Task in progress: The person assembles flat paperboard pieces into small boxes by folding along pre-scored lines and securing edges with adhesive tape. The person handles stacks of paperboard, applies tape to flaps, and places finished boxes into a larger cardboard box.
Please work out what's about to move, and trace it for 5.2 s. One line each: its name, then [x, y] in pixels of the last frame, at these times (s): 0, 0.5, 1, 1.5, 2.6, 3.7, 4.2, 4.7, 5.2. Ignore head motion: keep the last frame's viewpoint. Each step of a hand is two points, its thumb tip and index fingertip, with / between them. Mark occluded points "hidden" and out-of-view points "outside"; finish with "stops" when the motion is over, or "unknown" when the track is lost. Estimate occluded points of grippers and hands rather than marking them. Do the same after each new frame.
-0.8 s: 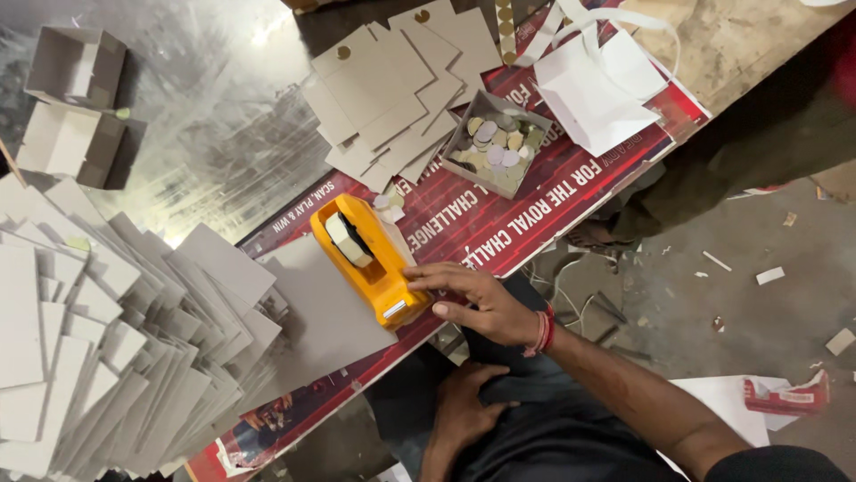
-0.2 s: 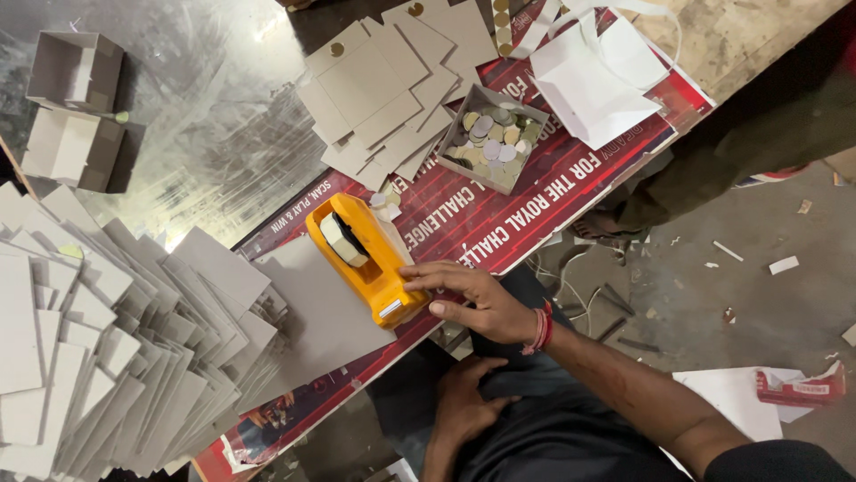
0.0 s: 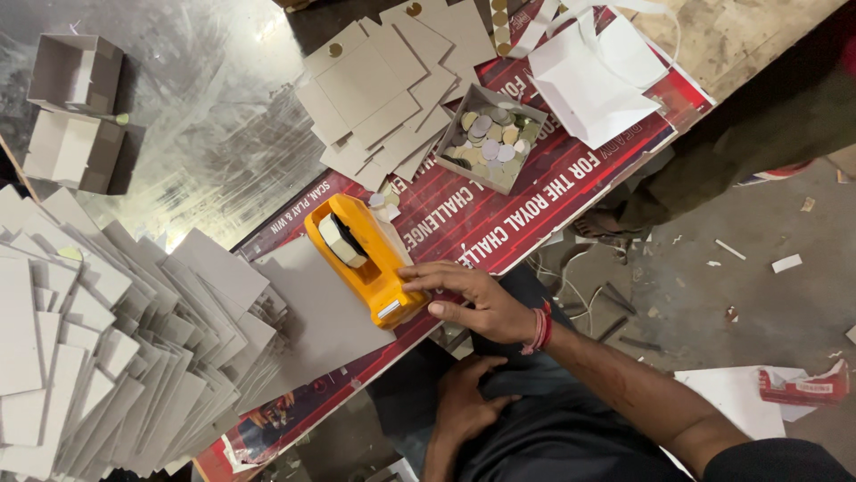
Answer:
cream masking tape roll: hidden hidden [714, 36] [724, 35] [492, 366] [485, 352] [485, 337] [479, 272] [477, 259]
left hand: [519, 401]/[504, 359] [518, 399]/[504, 359] [516, 401]/[499, 359] [518, 401]/[503, 360] [512, 378]/[482, 351] [501, 374]/[473, 339] [501, 362]/[474, 328] [473, 292]/[472, 274] [464, 268]/[462, 250]
right hand: [432, 311]/[408, 289] [432, 314]/[410, 291] [574, 207]/[578, 193] [703, 60]/[716, 31] [530, 359]/[519, 326] [515, 338]/[507, 302] [503, 323]/[499, 290] [478, 243]/[466, 223] [479, 236]/[455, 213]

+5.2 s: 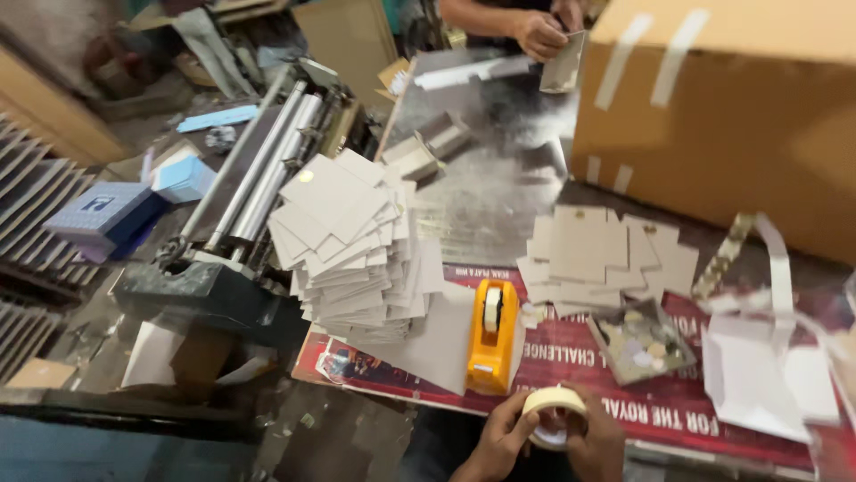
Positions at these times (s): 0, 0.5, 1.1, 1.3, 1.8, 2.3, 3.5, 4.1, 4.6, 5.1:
left hand: [540, 410]/[548, 402] [545, 403]/[557, 390] [538, 430]/[545, 421] [538, 429]/[544, 417] [536, 419]/[546, 407] [535, 435]/[540, 419] [533, 435]/[539, 430] [536, 429]/[536, 432] [540, 426]/[537, 433] [528, 424]/[537, 432]
right hand: [568, 405]/[564, 374] [556, 393]/[561, 366] [552, 401]/[566, 386] [548, 399]/[565, 384] [541, 385]/[545, 372] [542, 390]/[544, 382] [537, 392]/[543, 383] [539, 389]/[544, 381] [541, 389]/[545, 381] [533, 391]/[541, 384]

